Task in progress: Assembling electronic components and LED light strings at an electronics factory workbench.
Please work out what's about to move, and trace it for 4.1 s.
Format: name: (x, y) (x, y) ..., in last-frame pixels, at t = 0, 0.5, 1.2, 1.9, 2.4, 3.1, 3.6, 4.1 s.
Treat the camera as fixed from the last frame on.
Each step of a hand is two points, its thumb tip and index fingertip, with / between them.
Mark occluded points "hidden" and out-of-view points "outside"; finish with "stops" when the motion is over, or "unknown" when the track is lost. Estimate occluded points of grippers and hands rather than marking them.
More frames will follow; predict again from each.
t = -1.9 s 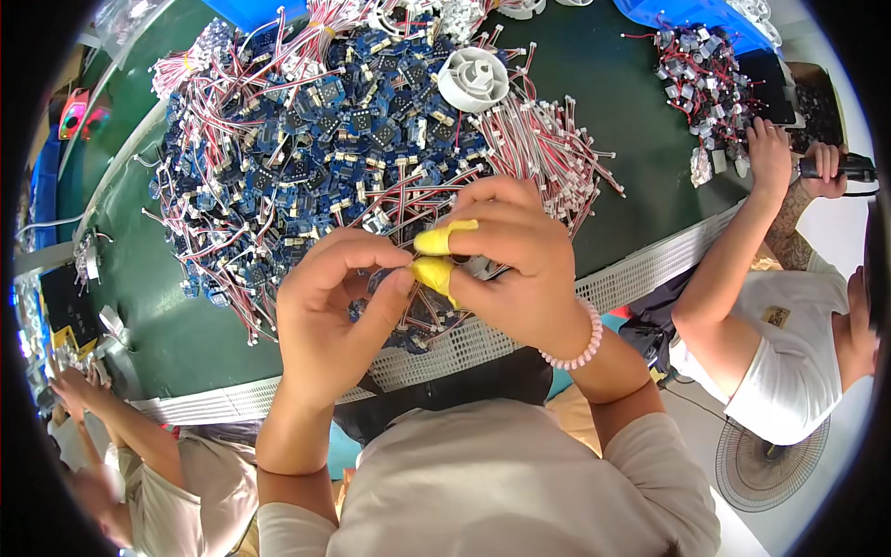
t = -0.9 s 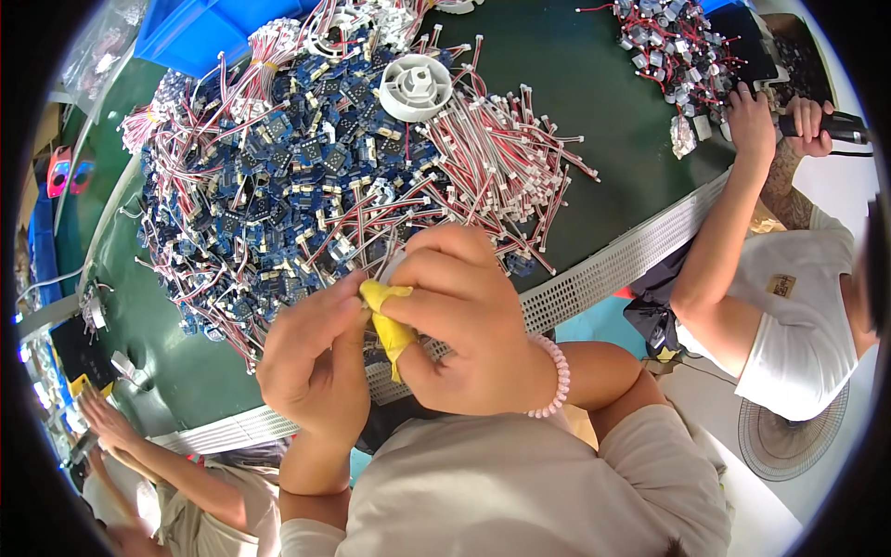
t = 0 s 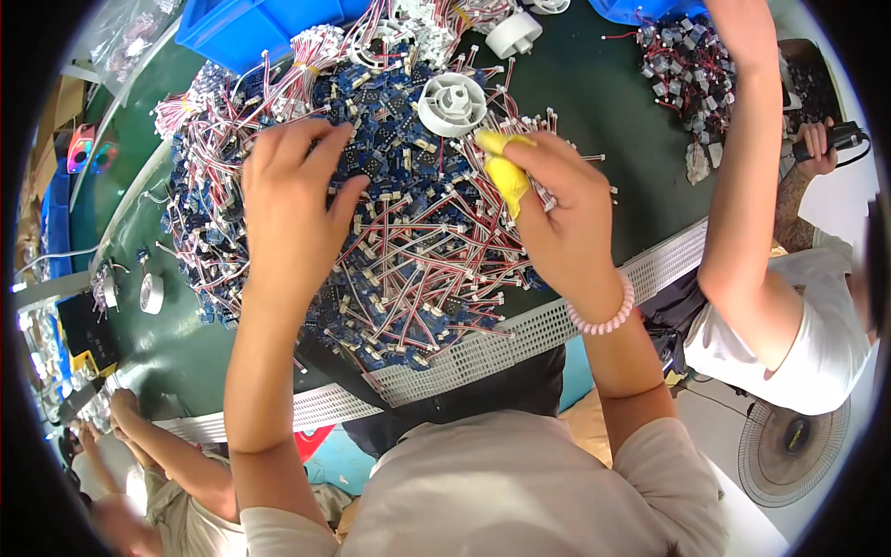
white round plastic housing: (514, 33) (514, 33) (514, 33) (514, 33) (514, 33) (510, 228) hidden hidden
small blue circuit board: hidden (345, 249) (392, 265) (404, 297) (382, 317) (356, 282) (379, 266) hidden
left hand: (349, 171)/(347, 128) (351, 263)/(341, 231) (394, 278)/(391, 247) (410, 313)/(412, 286) (380, 331)/(374, 308) (345, 292)/(344, 265) (378, 277)/(378, 253) (364, 283)/(362, 264)
right hand: (509, 179)/(496, 144) (450, 241)/(444, 227) (430, 271)/(428, 264) (458, 289)/(453, 288) (534, 171)/(554, 132) (515, 182)/(507, 150) (424, 275)/(409, 257) (406, 315)/(384, 274)

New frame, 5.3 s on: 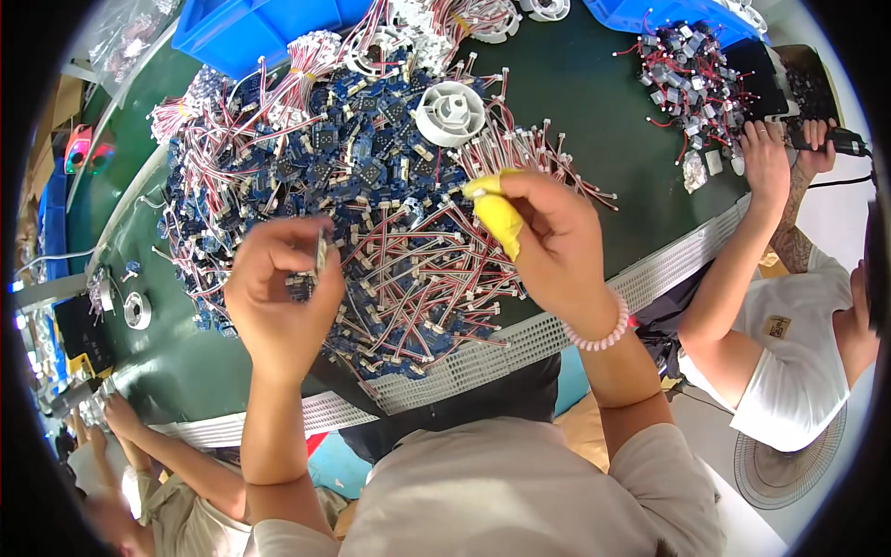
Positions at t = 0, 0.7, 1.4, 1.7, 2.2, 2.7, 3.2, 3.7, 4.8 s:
white round plastic housing: (450, 114) (450, 114) (450, 114) (450, 114) (450, 114) (473, 134) (456, 188) hidden hidden
small blue circuit board: (322, 251) (397, 297) (379, 275) (384, 286) (382, 338) (345, 277) (323, 270) (370, 265) (373, 268)
red and white connector wire: hidden (425, 318) (387, 247) (402, 256) (398, 242) (395, 228) (368, 238) (377, 228) (379, 232)
left hand: (330, 253)/(308, 266) (408, 309)/(411, 279) (386, 291)/(373, 241) (386, 303)/(383, 265) (387, 349)/(386, 318) (354, 287)/(348, 253) (332, 283)/(321, 246) (370, 275)/(364, 242) (372, 277)/(365, 252)
right hand: (493, 215)/(480, 185) (443, 299)/(433, 282) (428, 289)/(413, 269) (422, 297)/(413, 284) (425, 334)/(404, 325) (453, 189)/(469, 64) (459, 253)/(443, 244) (418, 266)/(405, 252) (414, 290)/(398, 278)

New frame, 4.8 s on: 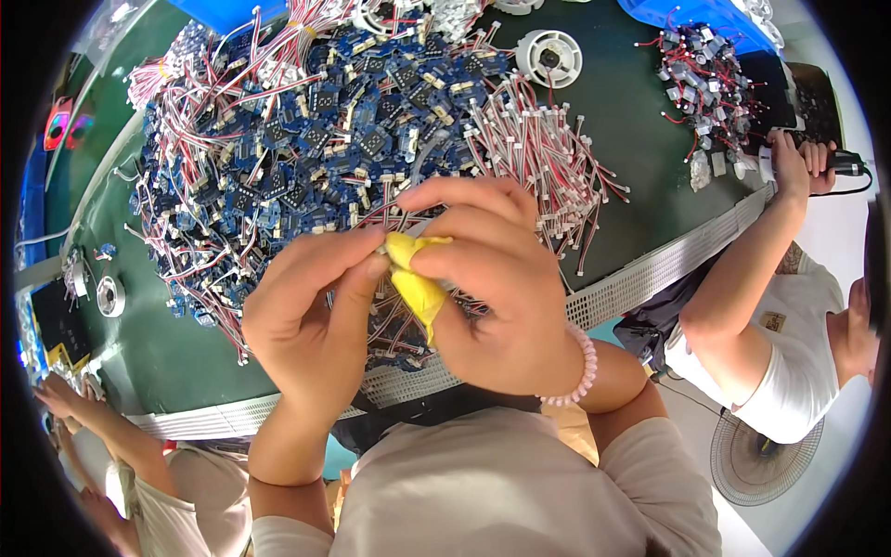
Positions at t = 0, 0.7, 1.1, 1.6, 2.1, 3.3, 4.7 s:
white round plastic housing: (548, 58) (548, 58) (548, 58) (548, 58) (548, 58) (548, 58) (488, 236)
small blue circuit board: hidden hidden hidden (317, 147) (377, 256) hidden (372, 265)
left hand: (376, 261)/(371, 233) (187, 209)/(180, 181) (392, 165)/(394, 142) (355, 171)/(350, 134) (380, 262)/(372, 226) (173, 309)/(172, 309) (357, 273)/(348, 235)
right hand: (427, 279)/(411, 265) (534, 130)/(539, 124) (622, 131)/(627, 101) (546, 207)/(555, 179) (432, 264)/(425, 237) (450, 308)/(441, 233) (478, 204)/(454, 171)

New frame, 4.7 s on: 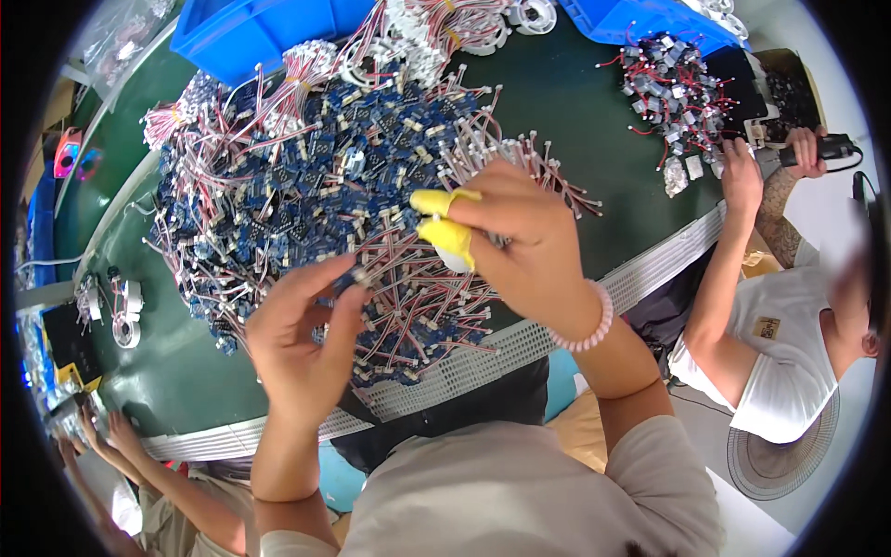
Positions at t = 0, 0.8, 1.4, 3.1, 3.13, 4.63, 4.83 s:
white round plastic housing: (457, 251) (426, 234) hidden (139, 331) stops
white round plastic housing: hidden hidden hidden (445, 204) (445, 204) (418, 252) (416, 255)
small blue circuit board: (359, 274) (375, 290) hidden (138, 285) stops
small blue circuit board: hidden hidden hidden (296, 249) (301, 256) (376, 314) (376, 325)
left hand: (354, 294)/(345, 260) (370, 299)/(370, 281) (378, 292)/(379, 277) (295, 256)/(283, 245) (298, 263)/(284, 245) (363, 294)/(369, 276) (363, 299)/(371, 286)
right hand: (452, 227)/(427, 200) (409, 294)/(392, 272) (417, 283)/(420, 290) (466, 243)/(467, 217) (460, 242)/(459, 218) (408, 300)/(407, 290) (420, 304)/(423, 301)

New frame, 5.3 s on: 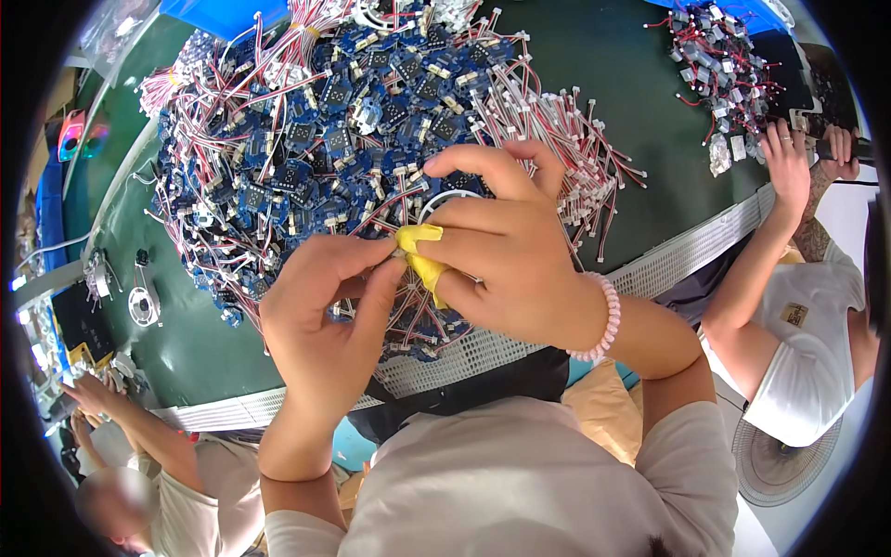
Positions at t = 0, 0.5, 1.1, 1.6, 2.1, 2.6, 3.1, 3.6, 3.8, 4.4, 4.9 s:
white round plastic housing: (452, 220) (440, 225) (429, 229) (424, 202) (399, 195) (436, 218) (443, 217) (440, 215) (437, 215) (405, 224) (400, 247)
small blue circuit board: (397, 256) (385, 242) (341, 254) hidden hidden hidden hidden hidden hidden hidden (402, 300)
left hand: (393, 264)/(386, 245) (370, 251)/(365, 235) (327, 257)/(322, 233) (387, 266)/(396, 253) (346, 258)/(343, 243) (341, 260)/(339, 234) (349, 263)/(346, 233) (348, 269)/(343, 239) (350, 275)/(346, 246) (349, 297)/(345, 268) (403, 309)/(394, 276)
right hand: (439, 261)/(424, 246) (468, 252)/(443, 213) (589, 132)/(585, 120) (437, 282)/(410, 256) (385, 280)/(373, 246) (379, 285)/(393, 275) (385, 271)/(389, 263) (386, 267)/(398, 272) (389, 271)/(395, 273) (377, 301)/(384, 297) (437, 301)/(440, 291)

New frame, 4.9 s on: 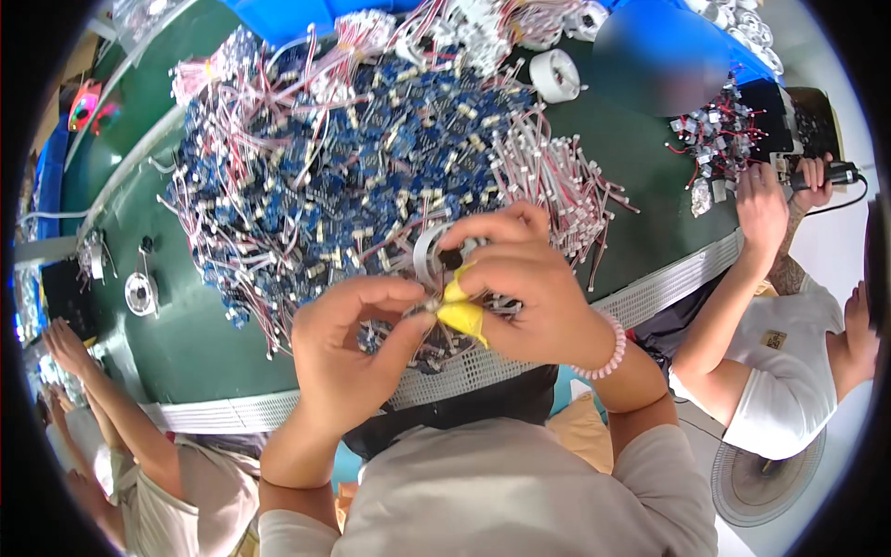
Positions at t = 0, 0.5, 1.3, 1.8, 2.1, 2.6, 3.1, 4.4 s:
white round plastic housing: (440, 253) (448, 248) (450, 241) (330, 272) (128, 249) (135, 268) stops
white round plastic housing: (554, 75) (554, 75) (554, 75) (554, 75) (563, 72) (488, 224) (463, 239) hidden
small blue circuit board: (425, 305) (410, 280) (418, 281) (242, 321) (204, 298) (162, 269) stops
small blue circuit board: hidden hidden hidden hidden hidden hidden (378, 264) (415, 272)
left hand: (422, 315)/(419, 283) (409, 296)/(406, 263) (418, 303)/(417, 272) (251, 325)/(238, 301) (118, 288)/(109, 279) (378, 162)/(367, 134) (382, 293)/(371, 248) (407, 274)/(403, 258)
right hand: (455, 310)/(461, 299) (454, 291)/(456, 278) (453, 292)/(459, 284) (518, 192)/(527, 159) (583, 85)/(587, 69) (499, 207)/(490, 178) (454, 276)/(453, 260) (460, 296)/(441, 276)

